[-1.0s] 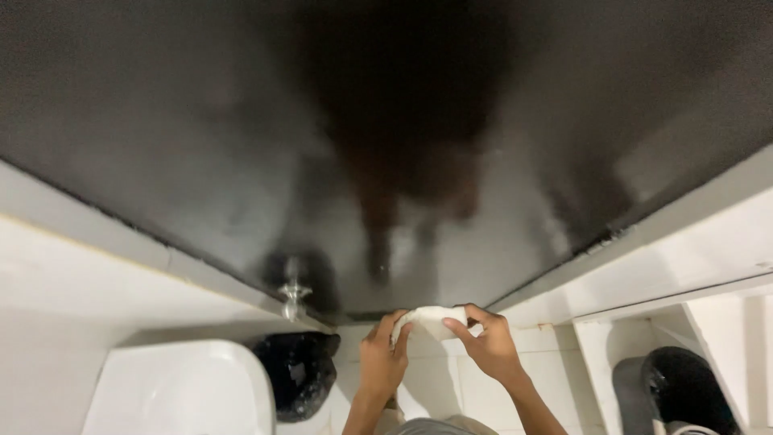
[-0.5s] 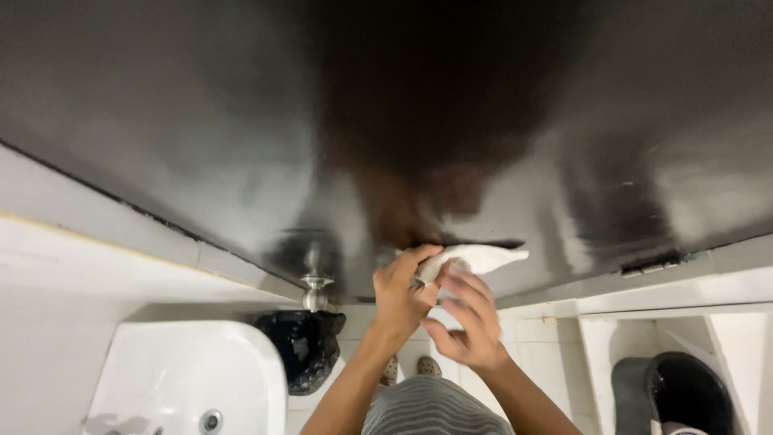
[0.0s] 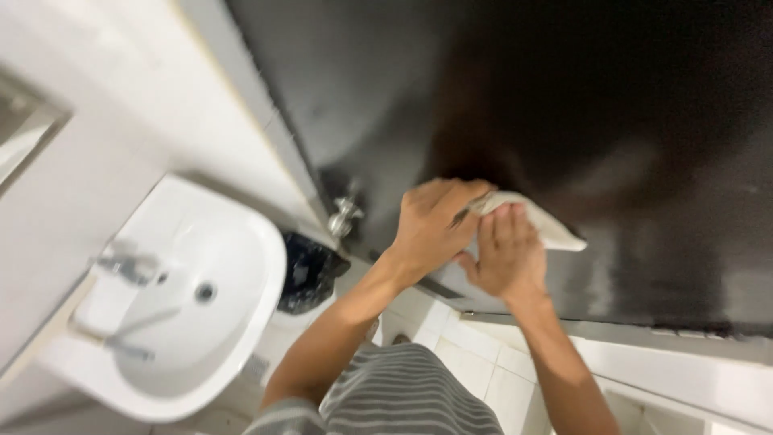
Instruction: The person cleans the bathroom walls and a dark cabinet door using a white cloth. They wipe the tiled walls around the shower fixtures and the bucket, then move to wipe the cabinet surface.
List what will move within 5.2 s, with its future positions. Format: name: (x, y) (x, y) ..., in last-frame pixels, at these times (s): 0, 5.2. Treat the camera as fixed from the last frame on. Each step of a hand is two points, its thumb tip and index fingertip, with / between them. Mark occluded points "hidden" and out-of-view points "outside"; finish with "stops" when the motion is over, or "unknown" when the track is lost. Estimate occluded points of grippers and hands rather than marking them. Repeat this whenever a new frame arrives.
folded white cloth: (522, 220) (454, 144)
left hand: (481, 198)/(487, 191) (506, 192)/(450, 129)
right hand: (460, 253)/(486, 211) (652, 293)/(720, 267)

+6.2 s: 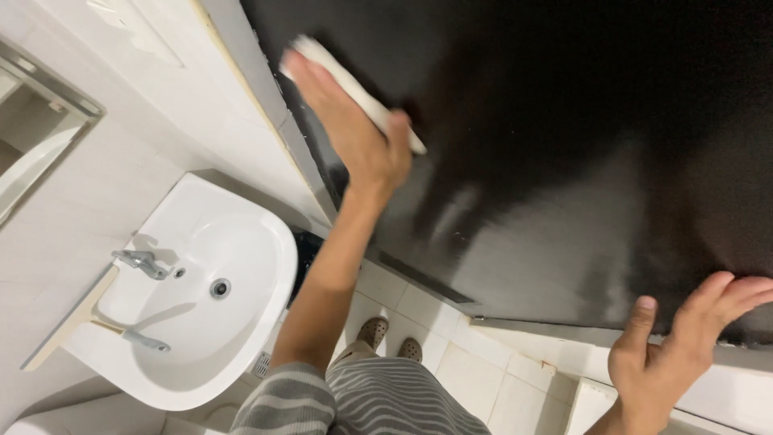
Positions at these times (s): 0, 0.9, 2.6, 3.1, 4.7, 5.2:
folded white cloth: (350, 92) (365, 60) hidden outside outside outside
left hand: (404, 118)/(315, 74) (400, 63)/(309, 7) (392, 175)/(358, 138) (410, 178)/(371, 144) (412, 171)/(365, 152) (416, 187)/(364, 157)
right hand: (653, 299)/(727, 274) (509, 258)/(546, 221) unknown

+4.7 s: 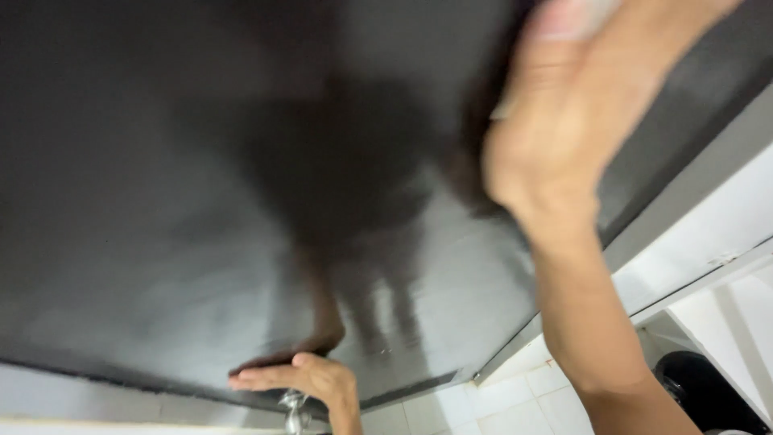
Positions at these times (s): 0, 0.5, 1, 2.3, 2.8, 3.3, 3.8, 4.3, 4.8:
folded white cloth: (568, 17) (46, 169) (378, 85) (98, 220) (293, 228) (584, 215) (470, 235) (453, 268) (552, 206)
left hand: (293, 357)/(243, 376) (311, 358)/(249, 374) (308, 356)/(248, 372) (338, 369)/(278, 371) (334, 373)/(280, 370) (334, 370)/(283, 370) (452, 378)/(448, 355) (459, 323)/(451, 311) (556, 231)/(560, 215)
right hand: (564, 20)/outside (79, 201)/outside (339, 165)/(395, 42) (94, 310)/(53, 255) (285, 300)/(284, 234) (534, 243)/(604, 208) (429, 288)/(460, 238) (451, 304)/(447, 270) (589, 267)/(667, 238)

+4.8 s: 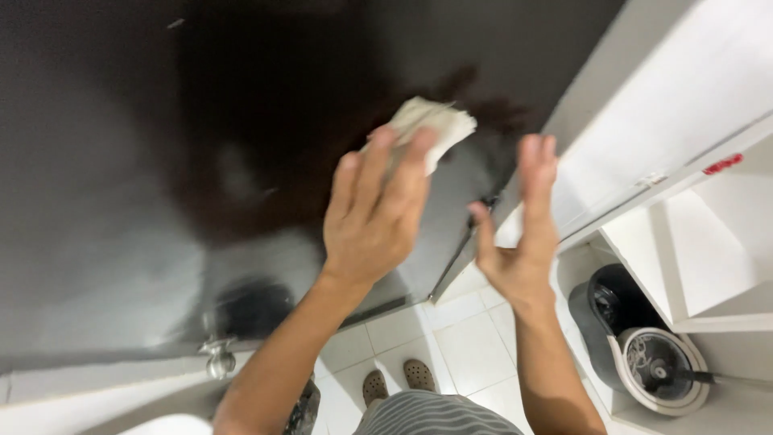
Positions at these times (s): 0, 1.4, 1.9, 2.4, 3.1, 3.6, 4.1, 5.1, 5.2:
folded white cloth: (423, 133) (277, 169) (5, 255) (287, 242) (4, 342) (263, 274) (99, 306) (396, 222) (421, 216)
left hand: (429, 164)/(430, 144) (186, 239)/(289, 195) (29, 233)/outside (353, 246)/(286, 230) (48, 328)/outside (310, 265)/(233, 282) (151, 304)/(42, 321) (426, 237)/(413, 222) (437, 239)/(437, 216)
right hand: (476, 202)/(545, 167) (493, 218)/(535, 176) (431, 222)/(458, 174) (419, 214)/(465, 173) (400, 211)/(456, 174) (401, 214)/(451, 179) (403, 226)/(459, 184) (435, 272)/(428, 243) (443, 269)/(432, 243)

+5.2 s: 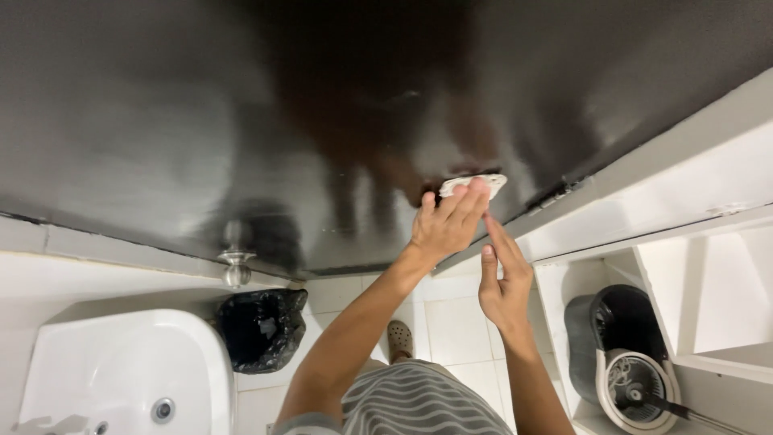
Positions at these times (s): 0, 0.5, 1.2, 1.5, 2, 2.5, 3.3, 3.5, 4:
folded white cloth: (472, 186) (297, 211) (224, 237) (171, 248) (395, 222) (499, 220) (187, 253) (198, 253) (394, 231)
left hand: (481, 214)/(491, 191) (301, 208)/(286, 186) (250, 243)/(195, 235) (202, 253)/(153, 248) (419, 225)/(416, 223) (501, 236)/(518, 219) (213, 262)/(168, 257) (225, 262)/(181, 256) (400, 243)/(397, 239)
right hand: (489, 245)/(486, 216) (450, 261)/(429, 235) (450, 251)/(431, 228) (446, 251)/(428, 228) (448, 256)/(436, 233) (492, 262)/(502, 222) (322, 293)/(302, 267) (338, 292)/(322, 269) (413, 264)/(405, 242)

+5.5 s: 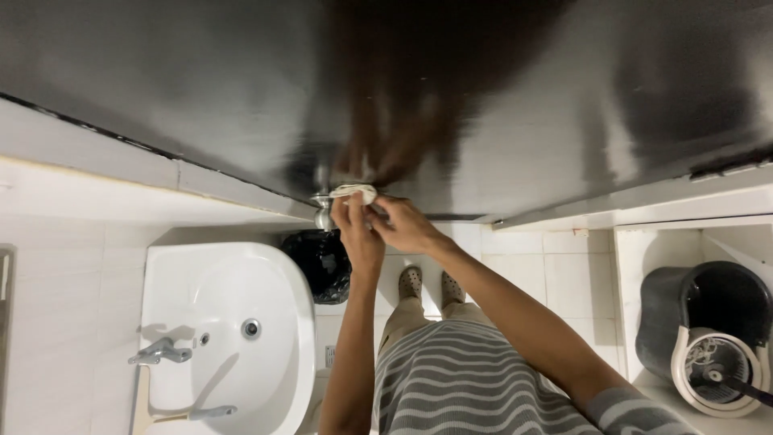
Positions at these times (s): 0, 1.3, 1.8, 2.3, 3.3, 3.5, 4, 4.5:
folded white cloth: (353, 193) (471, 190) (589, 190) (502, 198) (455, 203) (514, 200) (525, 203) (357, 208)
left hand: (369, 209)/(359, 193) (478, 200)/(473, 193) (587, 207)/(594, 197) (500, 216)/(503, 198) (462, 204)/(458, 205) (521, 200)/(516, 201) (531, 204)/(528, 204) (345, 228)/(349, 223)
right hand: (367, 218)/(363, 210) (492, 205)/(487, 194) (593, 204)/(594, 192) (515, 216)/(515, 207) (508, 214)/(495, 194) (596, 224)/(589, 193) (627, 212)/(635, 187) (608, 208)/(660, 184)

